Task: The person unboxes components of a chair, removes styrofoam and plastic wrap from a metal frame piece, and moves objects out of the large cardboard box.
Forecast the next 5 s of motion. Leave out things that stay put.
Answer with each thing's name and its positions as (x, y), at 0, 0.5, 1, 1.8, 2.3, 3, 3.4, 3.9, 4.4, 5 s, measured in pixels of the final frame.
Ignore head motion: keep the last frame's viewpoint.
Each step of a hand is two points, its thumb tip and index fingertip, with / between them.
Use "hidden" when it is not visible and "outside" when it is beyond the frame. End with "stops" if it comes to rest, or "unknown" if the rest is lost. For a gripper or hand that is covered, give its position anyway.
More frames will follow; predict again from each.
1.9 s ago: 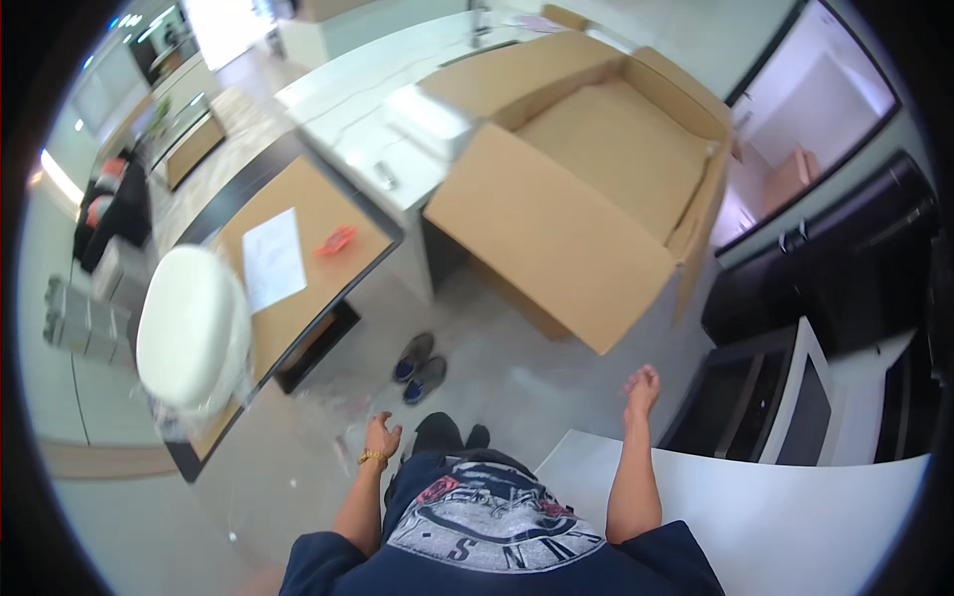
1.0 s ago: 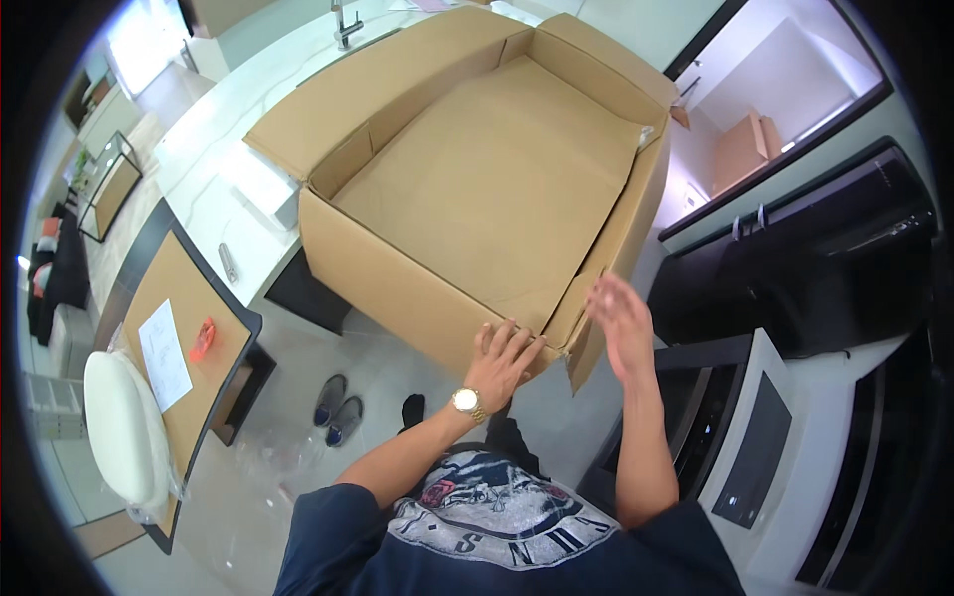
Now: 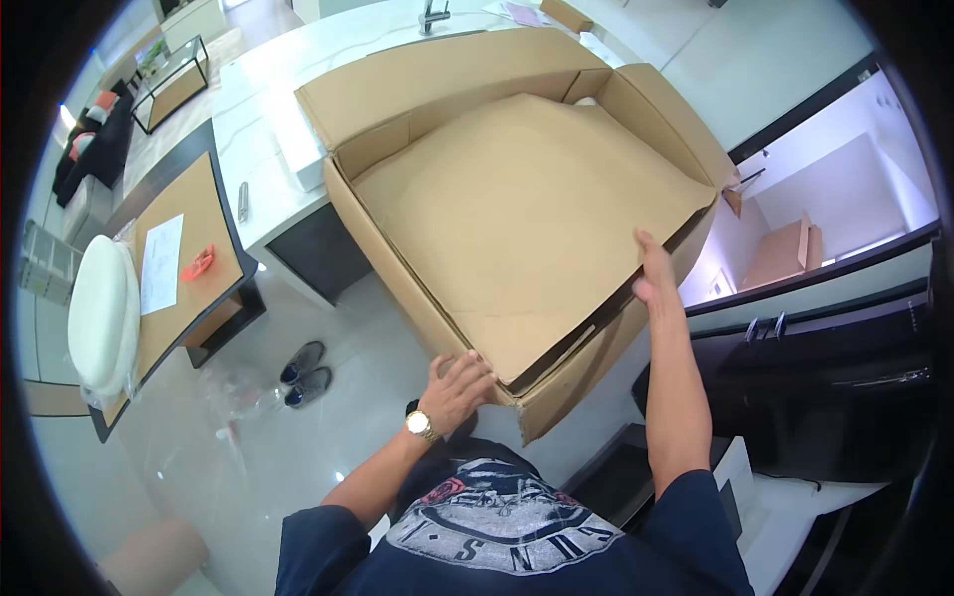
flat brown cardboard sheet: (529, 223) (570, 101) outside (453, 79) (435, 65) stops
white styrofoam block: hidden (511, 223) (511, 223) (511, 223) (511, 223) (511, 223) (503, 219) (498, 215) (502, 222) (507, 200)
left hand: (485, 401)/(495, 377) (480, 406)/(492, 365) (521, 399)/(509, 352) (540, 377)/(500, 353) (578, 331)/(551, 332) (568, 329)/(549, 331) (574, 324)/(548, 330) (585, 316)/(560, 322) (595, 320)/(567, 323) (597, 318)/(568, 318)
right hand: (640, 228)/(630, 224) (769, 106)/(754, 97) (780, 54)/(757, 30) (482, 117)/(467, 117) (564, 141)/(555, 124) (578, 189)/(576, 154) (495, 249)/(485, 193) (470, 211)/(477, 156) (477, 235)/(486, 177) (506, 210)/(506, 149)

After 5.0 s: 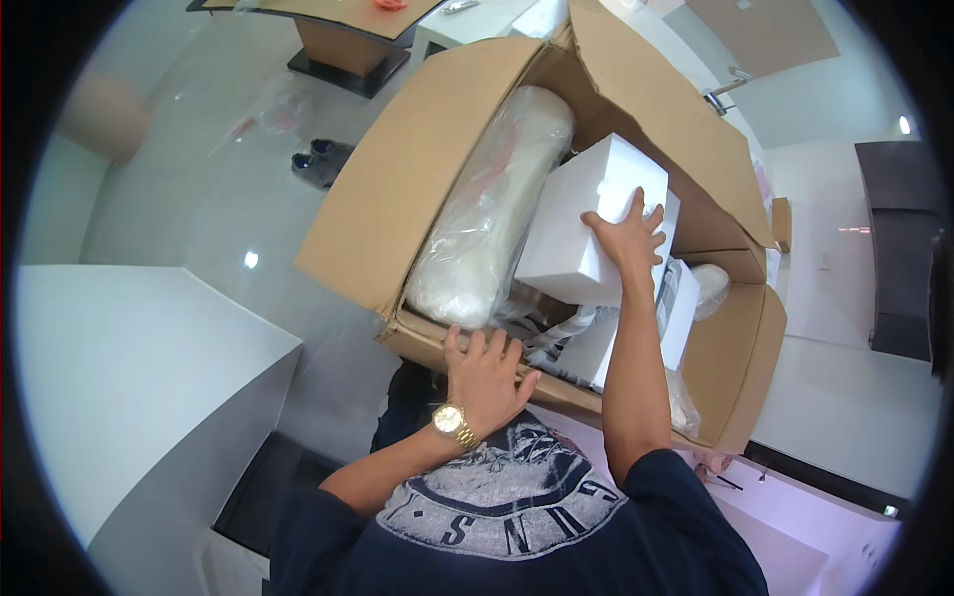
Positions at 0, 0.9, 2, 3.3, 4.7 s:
white styrofoam block: (596, 221) (821, 270) (783, 513) (721, 540) (718, 549)
left hand: (535, 374)/(517, 342) (520, 381)/(505, 350) (490, 328)/(458, 298) (666, 409)/(663, 381) (681, 473)/(673, 465)
right hand: (588, 222)/(643, 193) (810, 307)/(873, 291) (761, 541)/(773, 561) (702, 544)/(711, 558) (705, 550)/(701, 561)

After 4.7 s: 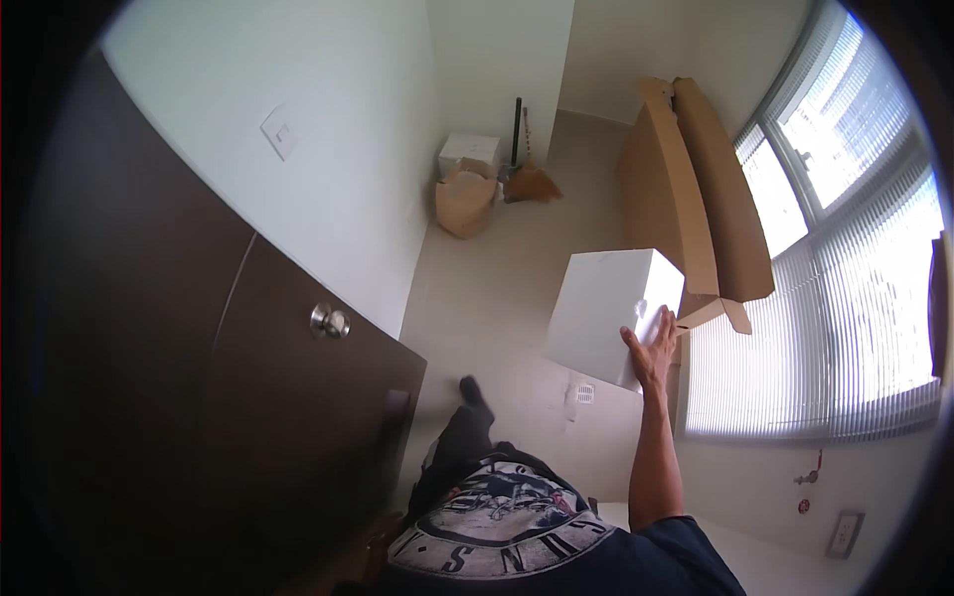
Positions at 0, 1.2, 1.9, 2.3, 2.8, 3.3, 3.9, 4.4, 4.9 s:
white styrofoam block: (614, 316) (496, 114) (450, 121) (447, 121) (444, 131) hidden hidden hidden hidden
left hand: (410, 510)/(407, 513) (446, 362)/(437, 379) (447, 294)/(446, 317) (465, 314)/(467, 336) (533, 377)/(528, 391) (564, 433)/(569, 446) (461, 554)/(464, 561) outside outside
right hand: (622, 334)/(666, 307) (504, 149)/(509, 127) (469, 153)/(466, 139) (468, 153)/(465, 140) (494, 254)/(485, 249) (449, 311)/(438, 306) (392, 498)/(383, 497) outside outside

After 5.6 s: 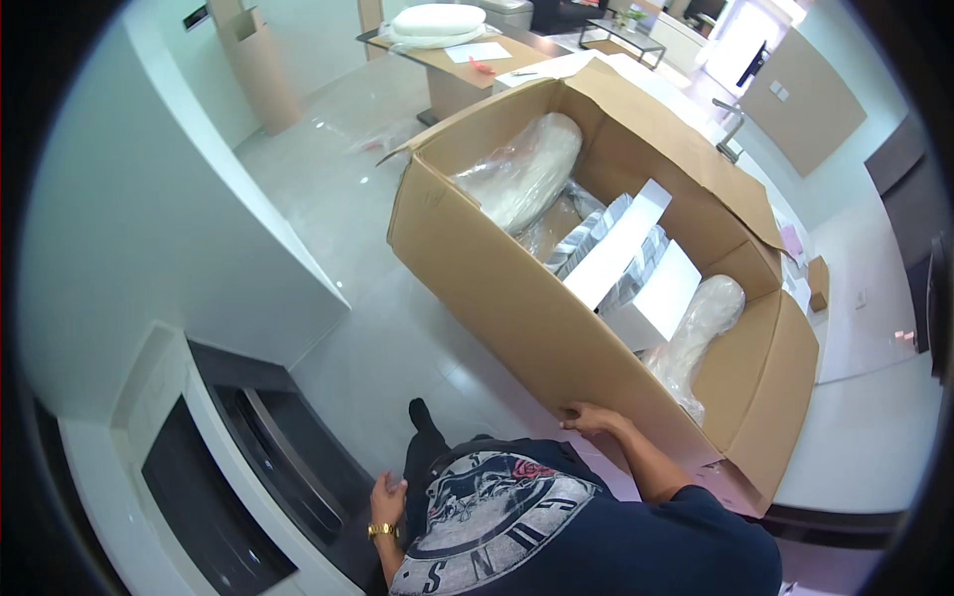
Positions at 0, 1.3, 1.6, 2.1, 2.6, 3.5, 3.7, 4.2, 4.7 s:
white styrofoam block: (659, 298) (659, 298) (659, 298) (659, 298) (673, 291) (673, 304) (683, 297) (769, 197) (750, 179)
left hand: (404, 484)/(387, 470) (525, 236)/(529, 212) (559, 236)/(561, 216) (600, 254)/(587, 241) (601, 252)/(591, 232) (599, 253)/(588, 236) (599, 254)/(588, 237) (599, 253)/(588, 237) (601, 255)/(593, 243)
right hand: (560, 427)/(563, 407) (619, 231)/(632, 235) (608, 231)/(627, 237) (646, 245)/(655, 239) (654, 297)/(698, 303) (672, 327)/(701, 338) (688, 326)/(715, 336) (809, 250)/(798, 254) (675, 259)/(676, 275)

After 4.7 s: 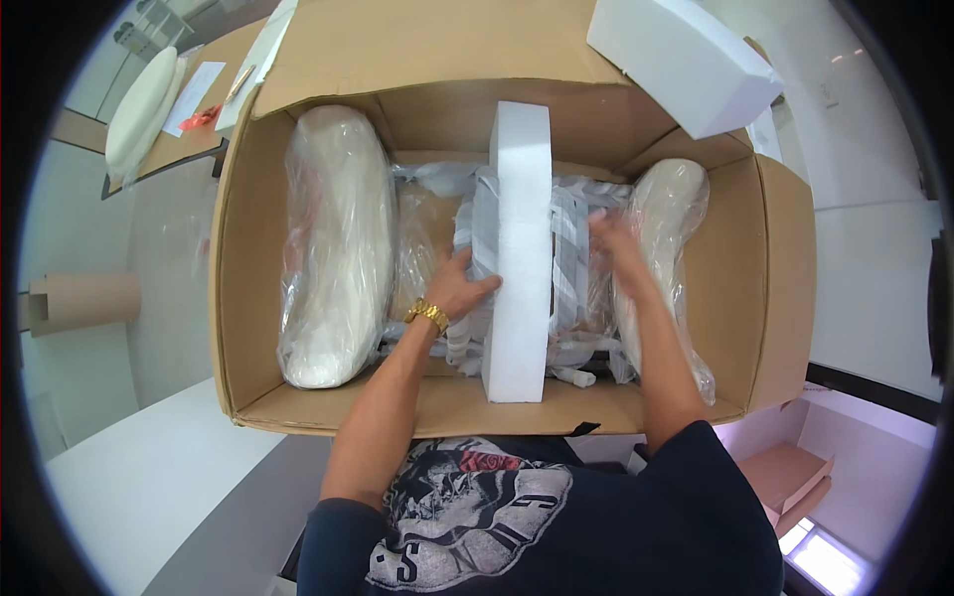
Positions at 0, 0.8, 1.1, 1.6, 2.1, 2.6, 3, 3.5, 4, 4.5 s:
bent black metal chair frame in white wrap: (464, 238) (460, 247) (435, 247) (382, 256) (375, 256) (371, 263) (369, 266) (366, 262) (503, 238) (595, 209)
left hand: (496, 282)/(474, 252) (496, 280)/(469, 255) (463, 267)/(449, 243) (393, 252)/(371, 217) (389, 245)/(363, 212) (398, 243)/(367, 219) (387, 245)/(354, 210) (285, 262)/(279, 242) (398, 343)/(413, 327) (530, 410)/(512, 394)
right hand: (595, 219)/(601, 215) (554, 256)/(560, 239) (554, 252)/(561, 237) (554, 251)/(558, 235) (553, 251)/(564, 230) (440, 322)/(438, 275) (347, 349)/(341, 329) (338, 338)/(336, 315) (515, 308)/(505, 297) (603, 211)/(590, 188)

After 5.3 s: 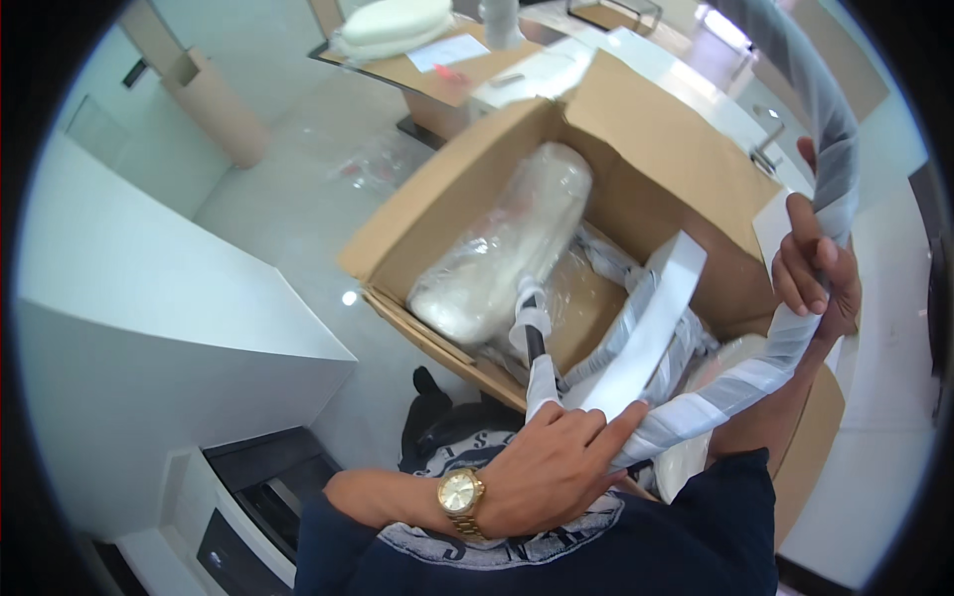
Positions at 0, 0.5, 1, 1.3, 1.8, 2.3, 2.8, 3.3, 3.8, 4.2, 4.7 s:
bent black metal chair frame in white wrap: (832, 216) (583, 65) (262, 361) (229, 410) outside outside (182, 432) (237, 306) (136, 281) (124, 214) (164, 128)
left hand: (617, 476)/(640, 402) (393, 423)/(354, 353) (229, 391)/(252, 308) (235, 408)/(243, 378) outside outside (163, 398)/(182, 349) (144, 191)/(138, 168) unknown
right hand: (828, 242)/(797, 148) (490, 170)/(474, 24) (320, 411)/(293, 346) (343, 383)/(310, 324) (374, 213)/(373, 164) (381, 163)/(368, 186) (680, 102)/(641, 137) (723, 104)/(670, 139) (398, 5)/(426, 46) outside/(368, 28) outside

